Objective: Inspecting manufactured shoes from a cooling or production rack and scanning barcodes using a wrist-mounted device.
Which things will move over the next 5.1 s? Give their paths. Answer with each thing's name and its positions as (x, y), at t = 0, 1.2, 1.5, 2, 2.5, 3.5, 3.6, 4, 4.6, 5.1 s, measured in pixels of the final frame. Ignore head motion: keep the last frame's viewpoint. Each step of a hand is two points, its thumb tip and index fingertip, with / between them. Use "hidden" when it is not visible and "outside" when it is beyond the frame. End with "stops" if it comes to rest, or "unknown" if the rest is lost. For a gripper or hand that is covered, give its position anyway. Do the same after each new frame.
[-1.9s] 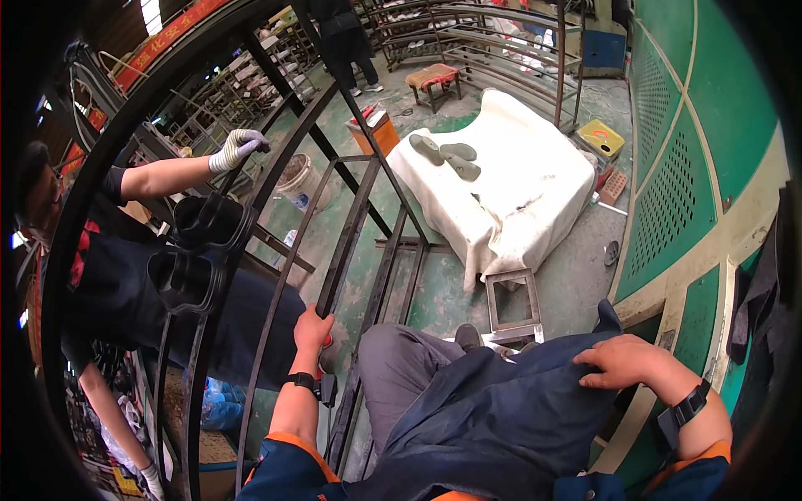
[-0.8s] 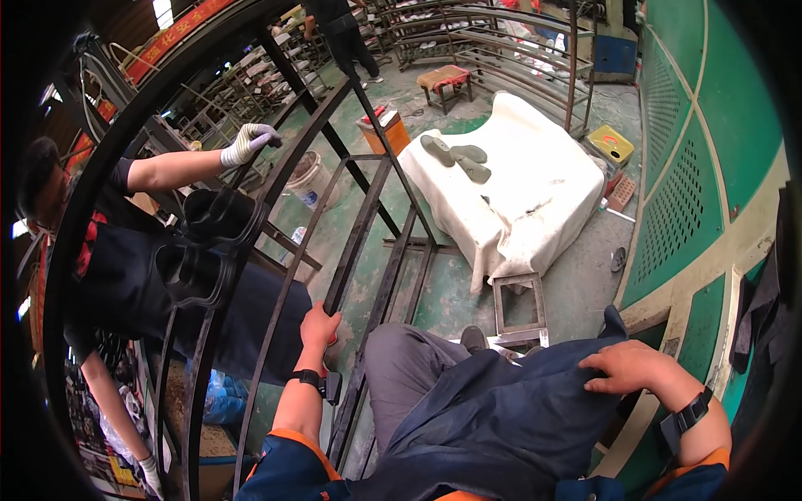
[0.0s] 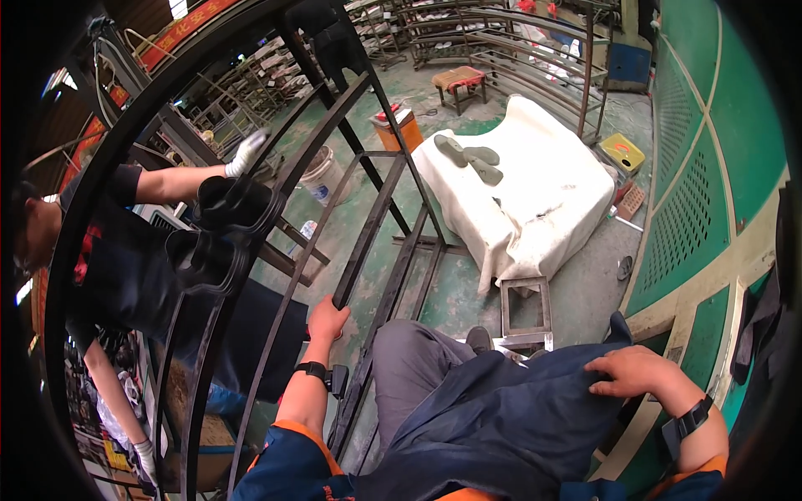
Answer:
black leather slip-on shoe: hidden hidden hidden hidden hidden hidden hidden hidden (534, 405) (514, 404)
left hand: (346, 310)/(334, 302) (345, 301)/(331, 293) (348, 303)/(333, 296) (347, 305)/(333, 298) (338, 300)/(342, 284) (537, 343)/(547, 337) (542, 349)/(549, 344) (597, 408)/(616, 395) (521, 378)/(546, 395) (506, 382)/(527, 396)

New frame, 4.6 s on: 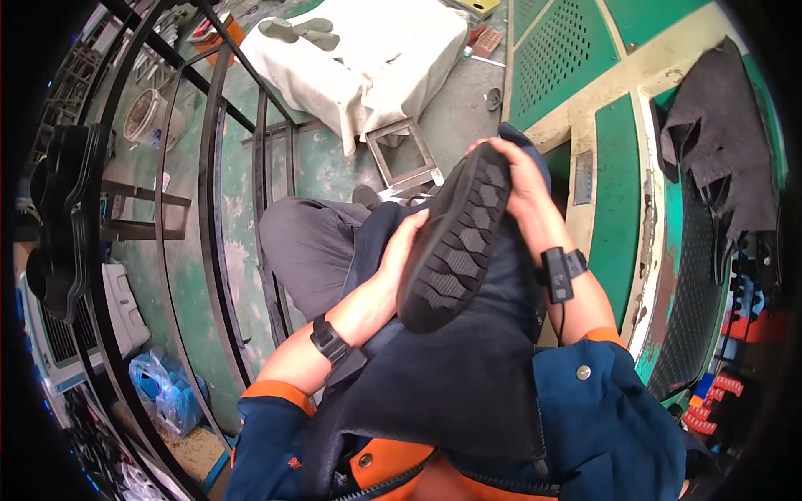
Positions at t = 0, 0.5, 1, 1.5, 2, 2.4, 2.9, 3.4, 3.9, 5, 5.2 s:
black leather slip-on shoe: (454, 238) (429, 247) (417, 242) (415, 243) (414, 249) (421, 249) (432, 250) (433, 221) (446, 199) (439, 185) (432, 225)
left hand: (427, 211)/(462, 220) (411, 226)/(440, 232) (401, 227)/(423, 226) (398, 147)/(394, 144) (403, 156)/(419, 166) (399, 164)/(418, 167) (405, 170)/(421, 171) (406, 148)/(427, 151) (455, 240)/(434, 147) (371, 216)/(429, 168) (373, 226)/(415, 181)
right hand: (494, 140)/(479, 144) (469, 165)/(457, 168) (445, 158)/(436, 165) (416, 158)/(404, 164) (415, 167)/(402, 173) (417, 167)/(402, 172) (420, 168)/(403, 175) (424, 158)/(410, 164) (403, 169)/(380, 145) (469, 111)/(447, 116) (473, 121)/(445, 118)

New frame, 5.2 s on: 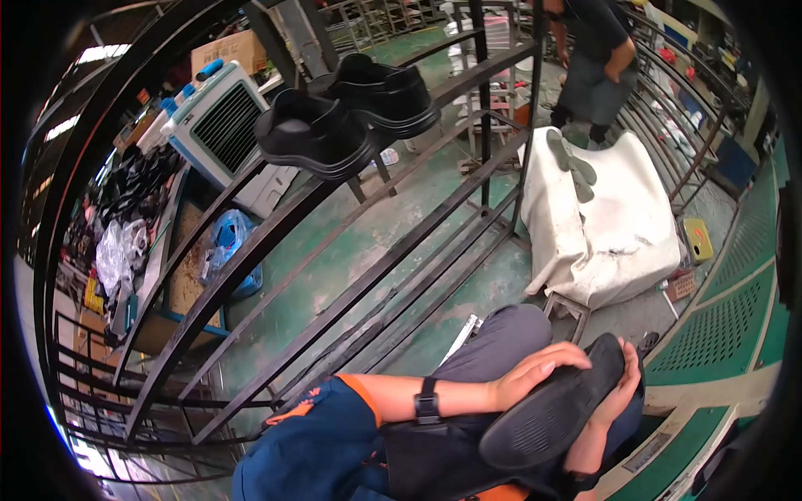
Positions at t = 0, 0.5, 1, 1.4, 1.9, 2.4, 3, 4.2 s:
black leather slip-on shoe: (554, 403) (544, 418) (539, 420) (572, 425) (488, 310) (539, 330) (570, 337) (477, 45)
green plastic shoe last: hidden hidden hidden hidden (571, 270) (605, 199) stops
left hand: (546, 375)/(582, 372) (534, 408)/(552, 388) (522, 419)/(538, 394) (509, 449)/(579, 381) (432, 346)/(477, 300) (462, 388)/(485, 272) (537, 417)/(551, 390) (514, 155)/(523, 115)
right hand: (638, 362)/(626, 346) (613, 365)/(601, 350) (586, 370)/(578, 356) (611, 394)/(599, 378) (629, 321)/(612, 298) (577, 349)/(557, 338) (578, 361)/(603, 315) (591, 362)/(579, 350)

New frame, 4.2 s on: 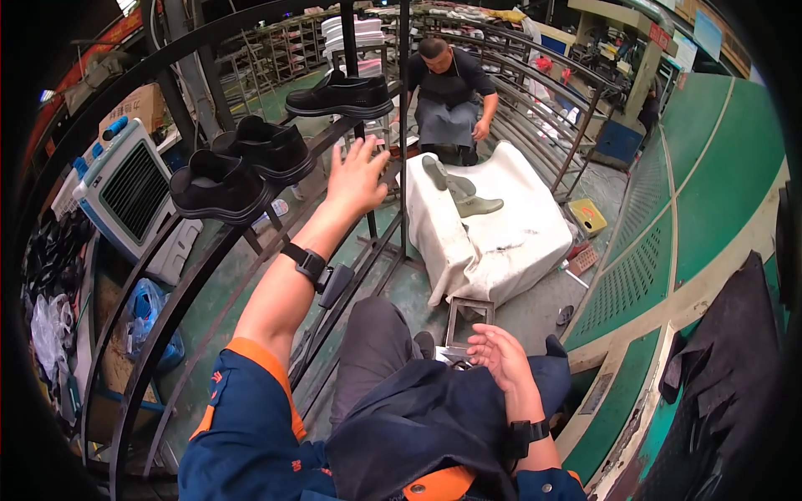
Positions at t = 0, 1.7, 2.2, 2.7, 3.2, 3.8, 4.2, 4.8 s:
black leather slip-on shoe: hidden (709, 460) (699, 466) (699, 468) (711, 452) (679, 441) (462, 392) (453, 394)
left hand: (376, 183)/(380, 149) (399, 298)/(399, 283) (425, 301)/(426, 287) (413, 303)/(417, 288) (413, 303)/(419, 286) (582, 434)/(636, 338) (459, 363)/(475, 377) (462, 347)/(466, 349)

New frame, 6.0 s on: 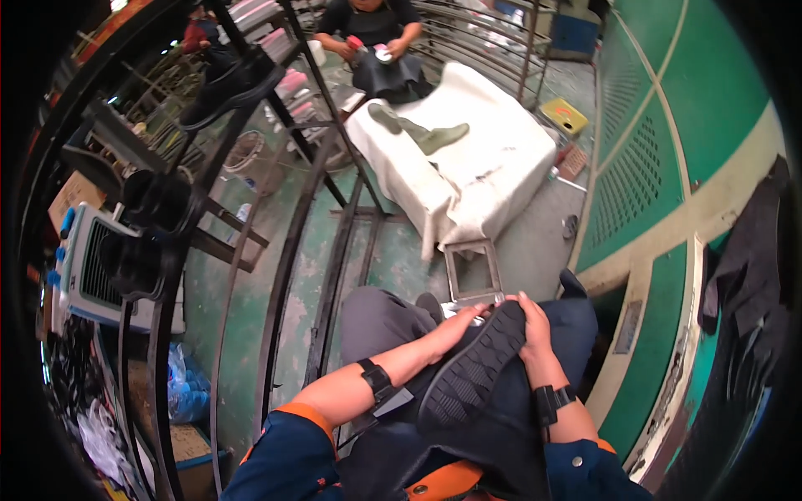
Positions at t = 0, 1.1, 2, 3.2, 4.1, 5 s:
black leather slip-on shoe: (474, 366) (459, 371) (454, 369) (464, 349) stops
left hand: (478, 306)/(490, 311) (471, 277)/(479, 284) (466, 297)/(480, 305) (440, 353)/(481, 363) (432, 370)/(480, 379) (428, 349)/(483, 366)
right hand: (524, 295)/(508, 300) (486, 294)/(471, 299) (476, 299)/(462, 302) (501, 256)/(474, 272) (489, 267)/(465, 276) (490, 266)/(470, 274)

